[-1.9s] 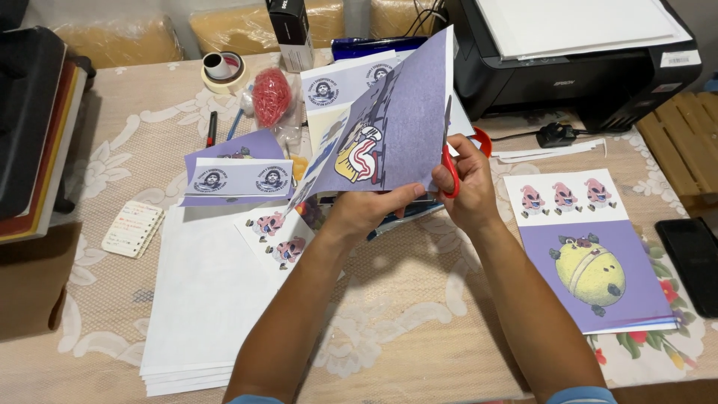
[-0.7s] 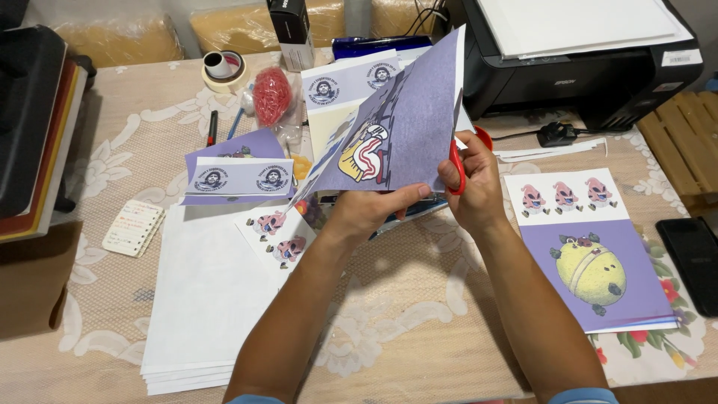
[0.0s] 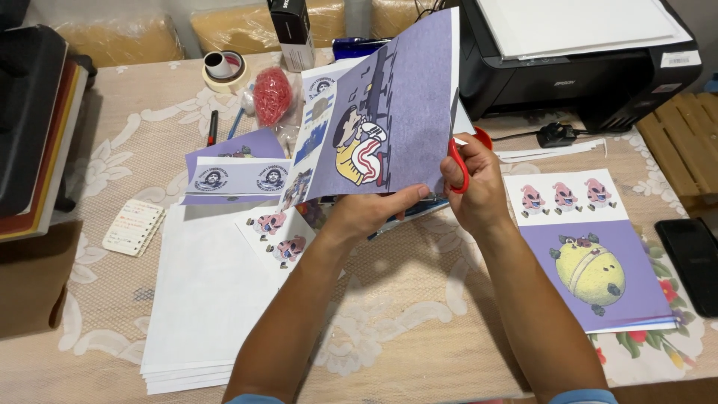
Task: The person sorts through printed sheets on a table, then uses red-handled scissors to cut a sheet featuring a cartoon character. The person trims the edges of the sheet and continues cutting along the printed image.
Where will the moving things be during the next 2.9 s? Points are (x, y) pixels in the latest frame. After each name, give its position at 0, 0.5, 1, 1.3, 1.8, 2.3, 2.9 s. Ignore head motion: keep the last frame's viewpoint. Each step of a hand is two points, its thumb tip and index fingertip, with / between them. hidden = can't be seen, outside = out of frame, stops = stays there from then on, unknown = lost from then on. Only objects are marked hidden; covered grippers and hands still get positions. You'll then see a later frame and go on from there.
purple cartoon printed sheet: (376, 126) (380, 126) (381, 125) (383, 127) (386, 126) stops
left hand: (423, 197)/(406, 200) (420, 199)/(403, 202) (419, 197)/(403, 200) (425, 196)/(407, 200) (426, 198)/(408, 204) (437, 193)/(417, 199) (431, 198)/(413, 207)

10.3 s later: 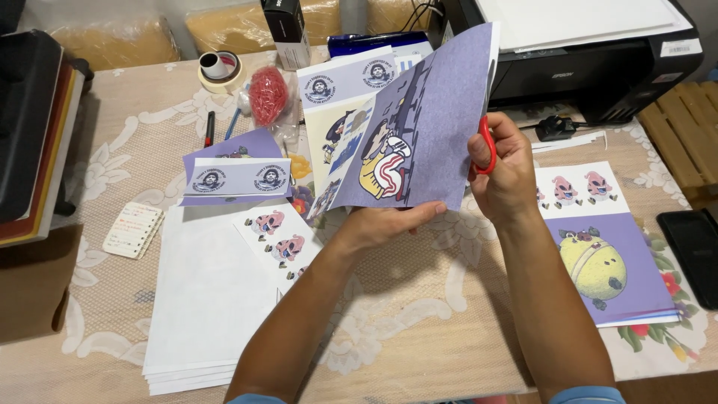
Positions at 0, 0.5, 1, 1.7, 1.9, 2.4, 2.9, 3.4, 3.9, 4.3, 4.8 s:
purple cartoon printed sheet: (409, 137) (408, 138) (391, 148) (322, 215) (329, 212) (332, 213) (330, 215) (332, 214) stops
red-handled scissors: (485, 121) (483, 121) (455, 127) (399, 190) (400, 192) (402, 192) (404, 191) stops
left hand: (436, 210)/(414, 212) (439, 207)/(416, 210) (426, 214)/(404, 217) (386, 269)/(368, 276) (386, 273)/(369, 282) (388, 270)/(374, 280) (388, 273)/(372, 285) (389, 274)/(374, 286) (396, 267)/(377, 279) stops
right hand: (473, 132)/(469, 127) (472, 130)/(469, 126) (444, 136)/(443, 134) (388, 201)/(390, 194) (389, 203)/(391, 196) (391, 204)/(394, 197) (397, 202)/(396, 197) (396, 204)/(398, 197) (396, 200)/(396, 196) (400, 199)/(399, 195) (402, 198)/(401, 196)

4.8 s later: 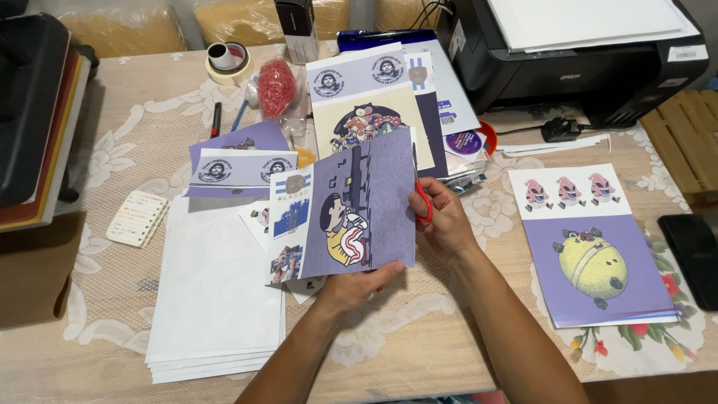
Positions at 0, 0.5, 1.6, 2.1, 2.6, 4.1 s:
red-handled scissors: (417, 183) (419, 181) (422, 180) (425, 176) stops
left hand: (407, 261)/(386, 268) (407, 262)/(387, 270) (408, 262)/(390, 271) (407, 269)/(391, 278) (406, 272)/(390, 282) (407, 277)/(391, 290)
right hand: (411, 192)/(410, 190) (412, 190)/(411, 189) (414, 189)/(413, 187) (420, 185)/(416, 186) (418, 186)/(416, 186) (424, 183)/(420, 183)

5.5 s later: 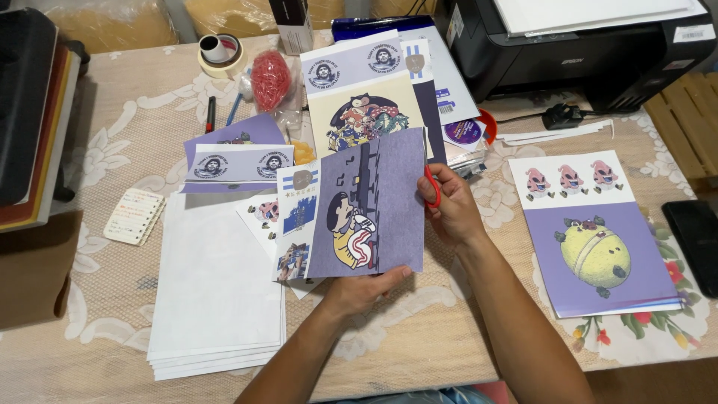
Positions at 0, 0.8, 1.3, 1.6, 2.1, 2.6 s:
right hand: (420, 178)/(419, 176) (427, 175)/(424, 174) stops

